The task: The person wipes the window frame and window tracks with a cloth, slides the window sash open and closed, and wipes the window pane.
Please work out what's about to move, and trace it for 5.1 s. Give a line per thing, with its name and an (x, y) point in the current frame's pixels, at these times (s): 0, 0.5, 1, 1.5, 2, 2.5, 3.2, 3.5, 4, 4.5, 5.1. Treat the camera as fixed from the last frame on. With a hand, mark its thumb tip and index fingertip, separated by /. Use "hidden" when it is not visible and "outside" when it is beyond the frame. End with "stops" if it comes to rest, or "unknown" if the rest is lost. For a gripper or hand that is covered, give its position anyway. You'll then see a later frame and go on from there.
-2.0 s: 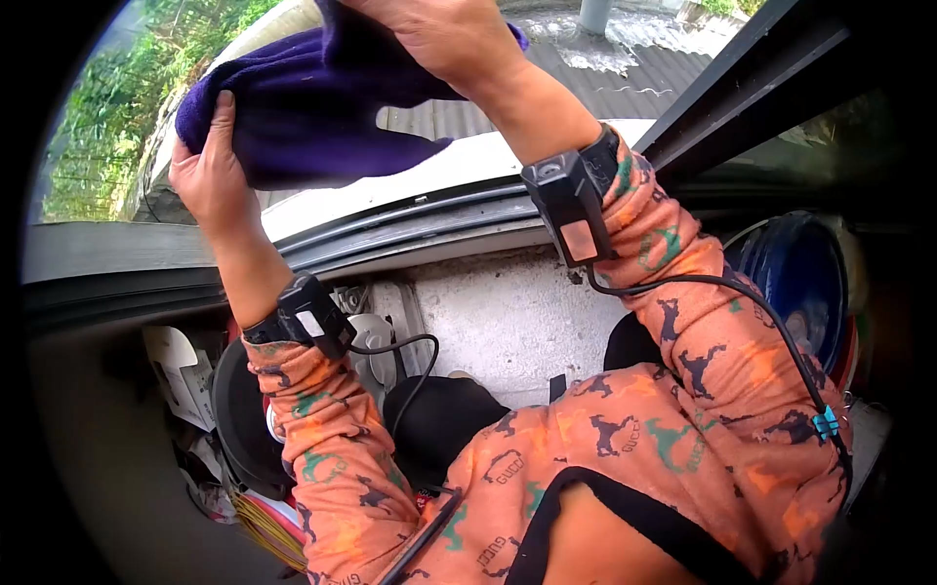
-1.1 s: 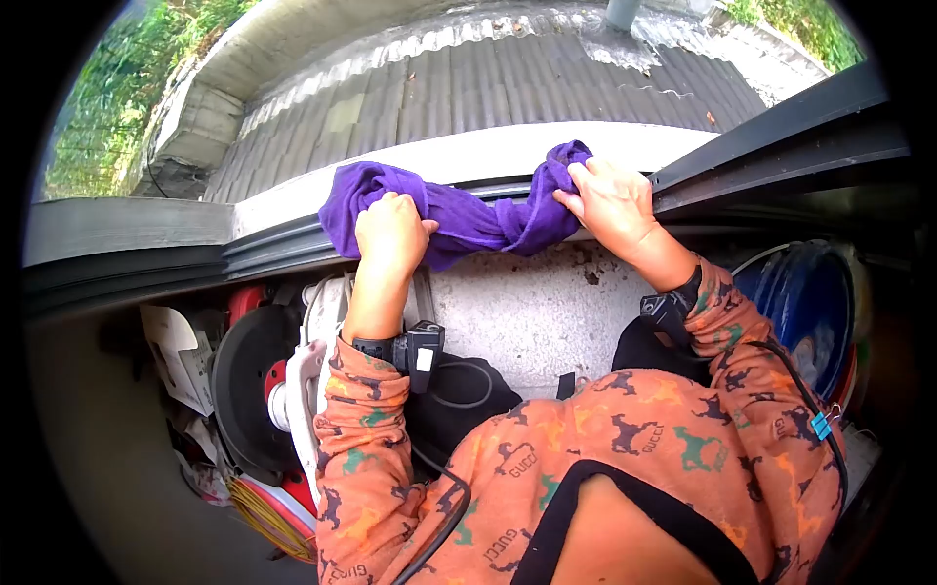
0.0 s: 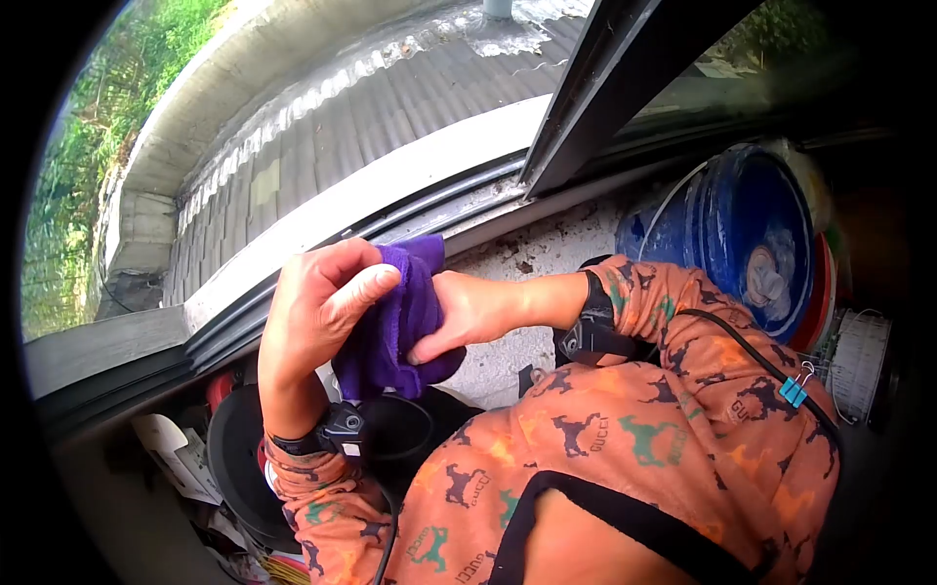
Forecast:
purple cloth: (398, 322) (457, 348) (444, 301) (371, 256) (386, 206) (451, 198) (422, 190) (366, 215) (412, 195) (400, 193) (415, 188)
left hand: (392, 283)/(373, 274) (487, 194)/(506, 178) (314, 132)/(274, 89) (346, 273)/(335, 239) (386, 222)/(372, 188) (426, 213)/(439, 195) (495, 196)/(513, 178) (421, 227)/(427, 223) (490, 200)/(497, 190) (461, 200)/(481, 186) (470, 225)/(497, 196)
right hand: (417, 357)/(411, 334) (485, 364)/(487, 344) (464, 321)/(464, 307) (453, 267)/(435, 203) (455, 235)/(448, 210) (563, 204)/(566, 191) (539, 113)/(537, 125) (546, 122)/(532, 127) (552, 111)/(541, 122) (529, 119)/(527, 129) (538, 114)/(523, 127)

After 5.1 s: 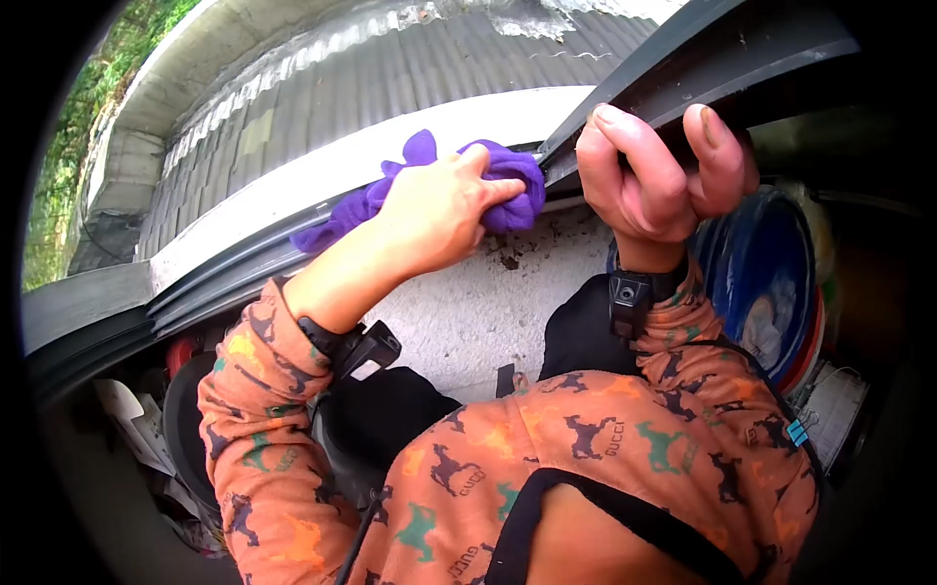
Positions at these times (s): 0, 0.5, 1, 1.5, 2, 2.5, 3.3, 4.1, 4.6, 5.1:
purple cloth: (417, 164) (337, 202) (291, 225) (97, 281) (166, 285) (169, 315) (168, 294) (209, 279) (137, 302) (320, 220)
left hand: (474, 216)/(508, 189) (328, 211)/(342, 189) (303, 261)/(316, 228) (88, 296)/(81, 262) (161, 321)/(170, 301) (151, 329)/(151, 323) (156, 313)/(149, 323) (112, 259)/(117, 252) (154, 307)/(151, 316) (314, 242)/(309, 224)
right hand: (602, 111)/(586, 123) (606, 117)/(596, 125) (598, 104)/(606, 119) (610, 95)/(613, 102) (633, 93)/(646, 101) (643, 101)/(642, 116) (649, 99)/(646, 116) (626, 95)/(645, 104) (647, 90)/(645, 106) (617, 99)/(622, 103)

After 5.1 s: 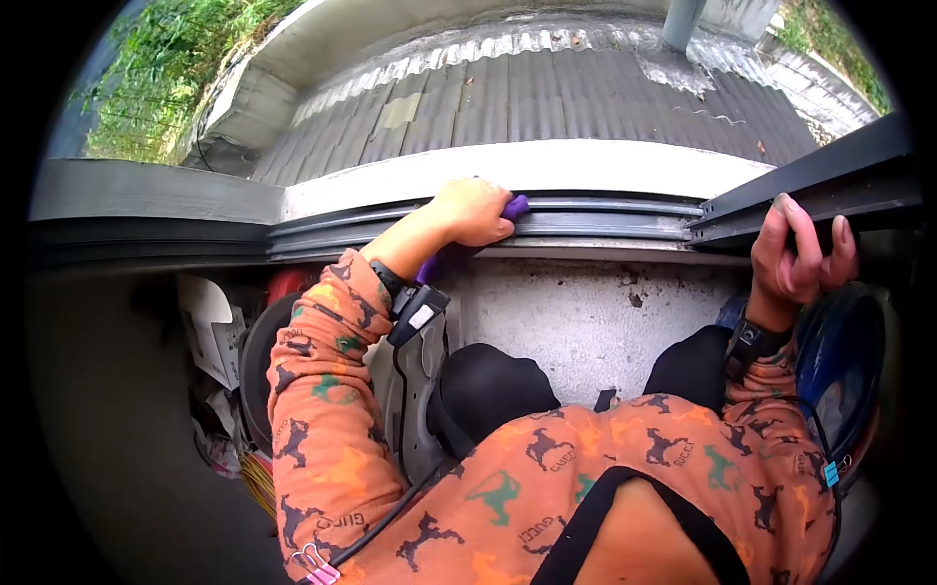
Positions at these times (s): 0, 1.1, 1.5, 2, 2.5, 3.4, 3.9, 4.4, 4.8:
purple cloth: (509, 209) (569, 245) (289, 245) (442, 162) (547, 197) (440, 218) (357, 227) (384, 215) (354, 214)
left hand: (502, 226)/(495, 209) (552, 239)/(559, 189) (205, 210)/(201, 211) (222, 102)/(238, 96) (531, 234)/(549, 171) (419, 236)/(410, 207) (326, 222)/(325, 215) (472, 237)/(472, 196) (356, 242)/(353, 211)
right hand: (779, 197)/(784, 203) (763, 205)/(768, 214) (766, 209)/(773, 225) (765, 208)/(772, 216) (768, 206)/(775, 213) (763, 218)/(770, 227) (761, 213)/(772, 222) (773, 206)/(788, 215) (786, 208)/(801, 219)

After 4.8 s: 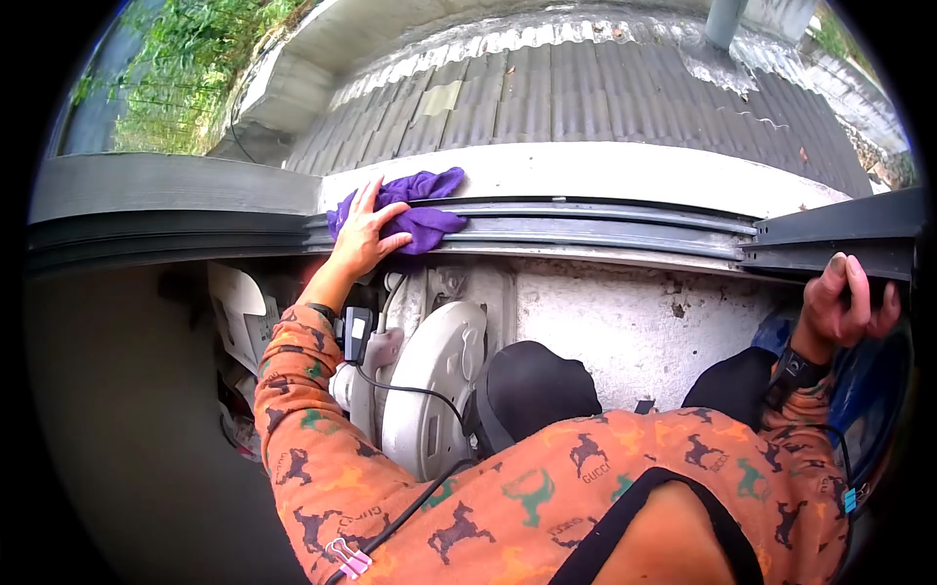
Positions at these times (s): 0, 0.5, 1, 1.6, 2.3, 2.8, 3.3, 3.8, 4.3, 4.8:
purple cloth: (407, 209) (338, 212) (561, 226) (349, 224) (361, 139) (690, 206) (686, 185) (706, 249) (578, 227) (667, 296)
left hand: (408, 239)/(405, 206) (340, 226)/(312, 211) (569, 221)/(535, 184) (394, 246)/(375, 229) (362, 160)/(349, 143) (716, 194)/(729, 180) (649, 185)/(670, 189) (690, 259)/(713, 238) (563, 253)/(567, 239) (653, 316)/(656, 258)
right hand: (840, 247)/(852, 262) (839, 249)/(850, 264) (824, 246)/(836, 253) (820, 243)/(835, 256) (811, 258)/(821, 261) (816, 252)/(823, 263) (807, 258)/(818, 271) (808, 255)/(821, 261) (817, 277)/(831, 280) (697, 294)/(697, 279)

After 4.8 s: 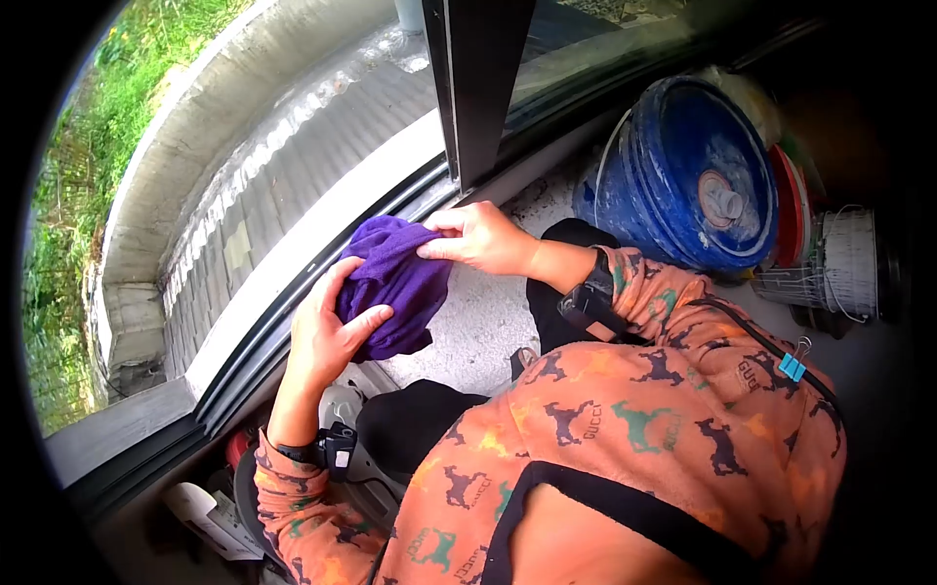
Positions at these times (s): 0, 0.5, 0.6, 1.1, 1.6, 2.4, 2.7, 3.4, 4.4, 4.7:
purple cloth: (395, 281) (396, 245) (406, 236) (442, 216) (448, 206) (430, 224) (446, 214) (400, 269) (308, 42) (405, 60)
left hand: (388, 309)/(356, 264) (326, 255)/(335, 233) (376, 250)/(368, 216) (433, 237)/(417, 212) (430, 228)/(423, 201) (413, 242)/(428, 219) (442, 239)/(451, 198) (359, 290)/(364, 270) (357, 61)/outside (431, 106)/(438, 22)
right hand: (426, 253)/(421, 241) (522, 159)/(527, 145) (514, 164)/(518, 157) (499, 181)/(502, 169) (579, 126)/(590, 115) (478, 217)/(481, 210) (477, 209)/(476, 203) (490, 210)/(492, 204) (481, 166)/(503, 144) (487, 182)/(504, 162)

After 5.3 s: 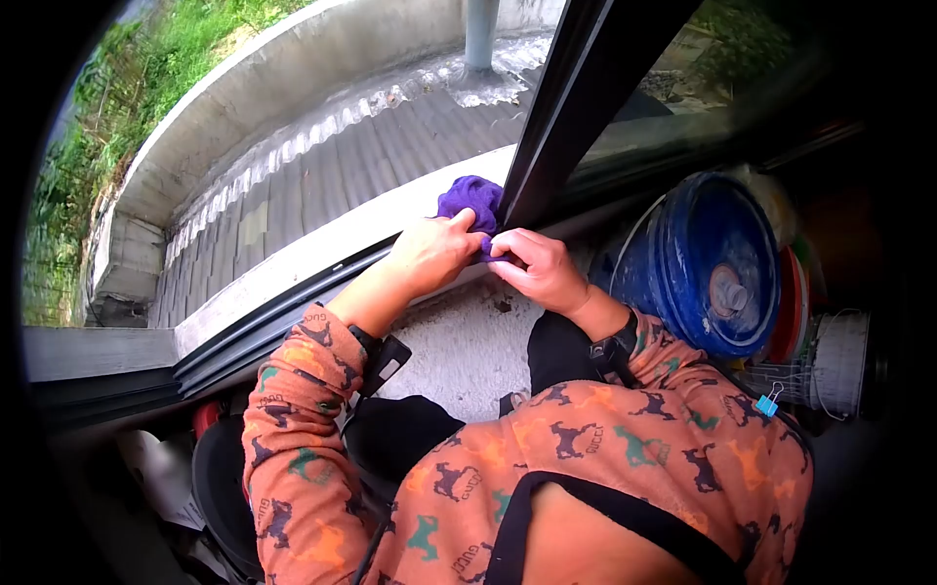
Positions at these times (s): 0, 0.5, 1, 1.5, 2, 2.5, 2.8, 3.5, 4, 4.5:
purple cloth: (471, 205) (471, 209) (356, 286) (377, 265) (351, 279) (347, 273) (380, 259) (394, 253) (401, 252) (333, 276)
left hand: (469, 254)/(472, 247) (495, 252)/(503, 202) (358, 268)/(344, 260) (322, 235)/(324, 232) (290, 249)/(295, 249) (275, 279)/(259, 257) (432, 303)/(430, 260) (496, 274)/(499, 253) (504, 273)/(505, 247) (371, 338)/(356, 296)
right hand: (497, 264)/(500, 253) (525, 235)/(533, 225) (487, 290)/(492, 282) (436, 298)/(436, 284) (439, 275)/(449, 265) (434, 245)/(443, 245) (453, 220)/(460, 219) (469, 293)/(470, 281) (446, 320)/(451, 315) (463, 321)/(464, 313)

